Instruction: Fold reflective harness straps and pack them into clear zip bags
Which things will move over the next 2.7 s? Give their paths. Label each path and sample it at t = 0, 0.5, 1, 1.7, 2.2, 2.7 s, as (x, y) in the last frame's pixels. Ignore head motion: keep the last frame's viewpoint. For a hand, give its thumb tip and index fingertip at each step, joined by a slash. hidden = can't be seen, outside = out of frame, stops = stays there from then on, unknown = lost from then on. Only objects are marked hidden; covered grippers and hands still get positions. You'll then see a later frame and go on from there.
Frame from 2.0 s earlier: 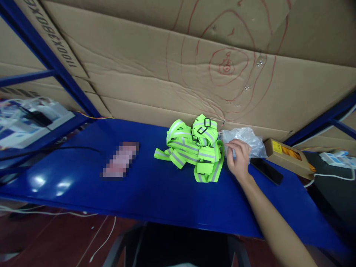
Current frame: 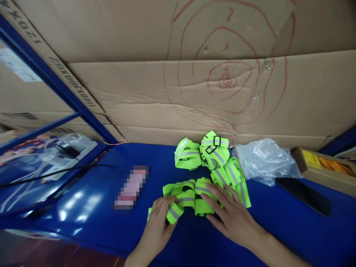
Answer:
neon green reflective harness with black buckles: (189, 198) (190, 190) (189, 183) stops
left hand: (170, 216)/(178, 201) (177, 193)/(195, 176) (204, 205)/(204, 188) (199, 212)/(209, 216) (202, 219)/(198, 204) (204, 216)/(203, 210)
right hand: (211, 212)/(202, 196) (212, 222)/(202, 208) (216, 206)/(207, 192) (215, 213)/(208, 193) (211, 223)/(207, 209) (219, 211)/(214, 214)

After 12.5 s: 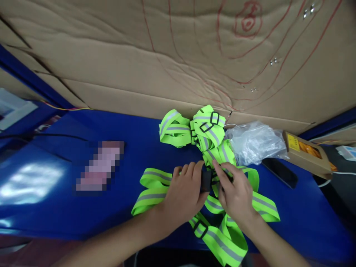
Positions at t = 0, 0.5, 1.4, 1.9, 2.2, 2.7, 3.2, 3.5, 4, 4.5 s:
neon green reflective harness with black buckles: (212, 208) (212, 211) (218, 224) (217, 231) (220, 227) (219, 232) (214, 210) (205, 210) (198, 209) (195, 215)
left hand: (202, 186)/(203, 164) (203, 188)/(200, 156) (206, 190)/(222, 147) (202, 210)/(205, 138) (220, 197)/(217, 141) (225, 192)/(222, 157) (215, 181)/(210, 177) (217, 190)/(215, 170) (210, 196)/(214, 172) (211, 191)/(210, 181)
right hand: (226, 179)/(217, 160) (229, 180)/(224, 158) (222, 211)/(224, 157) (227, 201)/(215, 177) (247, 177)/(224, 157) (233, 174)/(218, 153) (230, 162)/(228, 166) (216, 162)/(210, 164) (208, 164)/(200, 158) (194, 177)/(188, 161)

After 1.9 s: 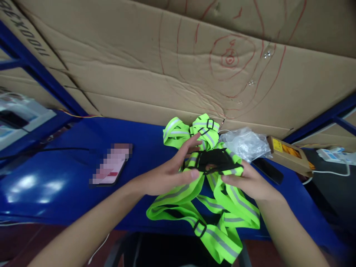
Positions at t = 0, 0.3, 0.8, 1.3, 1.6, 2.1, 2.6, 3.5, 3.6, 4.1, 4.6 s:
neon green reflective harness with black buckles: (210, 197) (212, 193) (211, 192) (209, 191) (202, 193) (197, 193) (194, 197) (202, 181) (202, 179) (201, 186) (195, 187)
left hand: (200, 178)/(201, 135) (212, 173)/(210, 137) (213, 163)/(213, 147) (209, 168)/(206, 169) (211, 176)/(210, 164) (206, 180)/(210, 166) (207, 178)/(206, 173) (204, 168)/(199, 144) (198, 161)/(188, 133) (209, 179)/(210, 178) (207, 167)/(207, 165)
right hand: (218, 177)/(209, 164) (228, 155)/(215, 148) (218, 151)/(210, 143) (221, 154)/(220, 159) (210, 156)/(206, 160) (205, 158)/(198, 156) (194, 167)/(188, 157) (201, 154)/(195, 142) (204, 153)/(199, 142) (195, 157)/(195, 146) (197, 161)/(199, 151)

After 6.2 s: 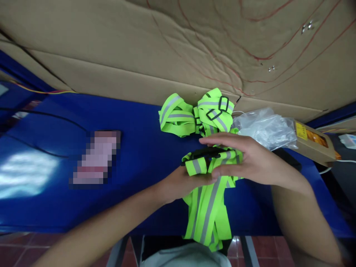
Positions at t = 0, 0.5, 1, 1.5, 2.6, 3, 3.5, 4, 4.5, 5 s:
neon green reflective harness with black buckles: (208, 193) (212, 187) (205, 202) (210, 198) (207, 188) (204, 194) (201, 188) (198, 176) (197, 165) (190, 160)
left hand: (221, 179)/(218, 170) (229, 195)/(227, 189) (223, 186)/(221, 180) (228, 193)/(236, 197) (221, 197)/(238, 186) (225, 188)/(233, 193) (218, 172)/(221, 175) (220, 171)/(218, 169) (201, 149)/(209, 158) (189, 133)/(199, 150)
right hand: (208, 173)/(197, 146) (205, 150)/(215, 158) (197, 180)/(192, 156) (206, 150)/(213, 160) (213, 139)/(213, 140) (201, 146)/(201, 147) (198, 159)/(196, 149) (208, 136)/(204, 136) (245, 147)/(235, 147) (205, 194)/(209, 190)

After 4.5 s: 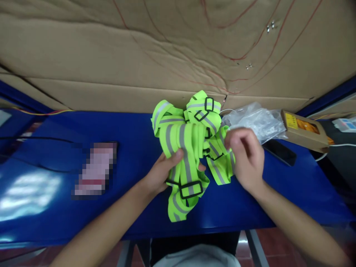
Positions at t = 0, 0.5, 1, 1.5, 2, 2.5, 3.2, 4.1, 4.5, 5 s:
neon green reflective harness with black buckles: (185, 165) (180, 161) (182, 159) (177, 156) (173, 151) (178, 156) (181, 154) (173, 148) (165, 141) (175, 150)
left hand: (185, 150)/(199, 157) (177, 136)/(189, 151) (178, 137)/(190, 148) (162, 129)/(176, 137) (165, 130)/(180, 138) (171, 133)/(184, 140) (172, 136)/(183, 140) (168, 130)/(178, 137) (150, 120)/(165, 122) (166, 129)/(179, 132)
right hand: (226, 142)/(217, 144) (197, 192)/(202, 188) (198, 179)/(197, 171) (202, 186)/(216, 184) (198, 191)/(201, 171) (201, 193)/(200, 186) (211, 186)/(215, 188) (207, 182)/(197, 179) (213, 182)/(194, 173) (205, 188)/(197, 185)

